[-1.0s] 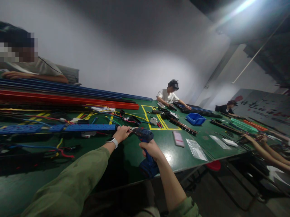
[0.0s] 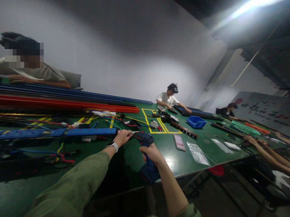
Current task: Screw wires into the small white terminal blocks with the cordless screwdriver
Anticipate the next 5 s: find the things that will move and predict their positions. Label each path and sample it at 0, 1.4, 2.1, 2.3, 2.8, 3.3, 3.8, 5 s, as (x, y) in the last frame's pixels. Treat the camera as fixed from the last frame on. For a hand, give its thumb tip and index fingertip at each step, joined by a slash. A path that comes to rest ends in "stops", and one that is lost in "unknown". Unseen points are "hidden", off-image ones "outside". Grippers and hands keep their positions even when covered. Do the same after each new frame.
blue cordless screwdriver: (148, 154) (148, 155) (148, 154) (148, 154) (148, 155) (148, 154) (148, 155) (153, 161)
right hand: (141, 149)/(142, 148) (141, 149)/(142, 148) (141, 149)/(142, 148) (141, 149)/(142, 147) (141, 149)/(142, 148) (141, 149)/(142, 148) (141, 149)/(141, 147) (148, 152)/(147, 152)

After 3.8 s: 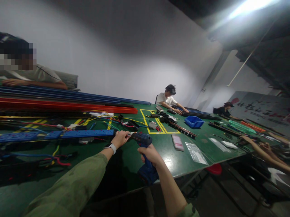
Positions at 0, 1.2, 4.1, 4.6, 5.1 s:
blue cordless screwdriver: (146, 156) (151, 162) (152, 134) stops
short red wire: hidden hidden hidden (178, 134) (137, 131)
left hand: (130, 136)/(130, 134) (129, 136)/(130, 134) (124, 133)/(126, 131) stops
right hand: (139, 149)/(140, 147) (146, 153)/(145, 153) unknown

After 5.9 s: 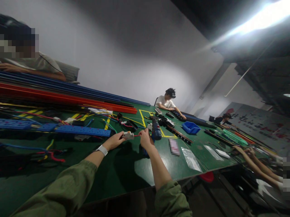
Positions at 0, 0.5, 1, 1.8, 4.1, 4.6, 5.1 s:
blue cordless screwdriver: (155, 135) (155, 135) (155, 135) (155, 135) (155, 135) (153, 137) (149, 147)
left hand: (127, 138)/(127, 136) (123, 138)/(123, 136) (127, 139)/(124, 137) (127, 143)/(132, 140) (125, 143)/(132, 140) unknown
right hand: (141, 135)/(139, 134) (136, 139)/(134, 138) (134, 137)/(131, 137) (134, 136)/(133, 132) (149, 150)/(149, 146) (150, 134)/(152, 129) (148, 140)/(148, 140)

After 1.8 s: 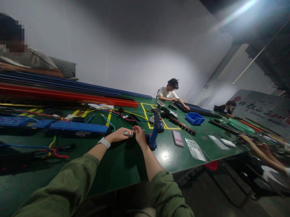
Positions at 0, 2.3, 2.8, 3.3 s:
blue cordless screwdriver: (155, 131) (155, 131) (154, 132) (150, 142)
right hand: (136, 130)/(134, 126) (152, 144)/(152, 139) (152, 127)/(154, 123) (150, 134)/(150, 134)

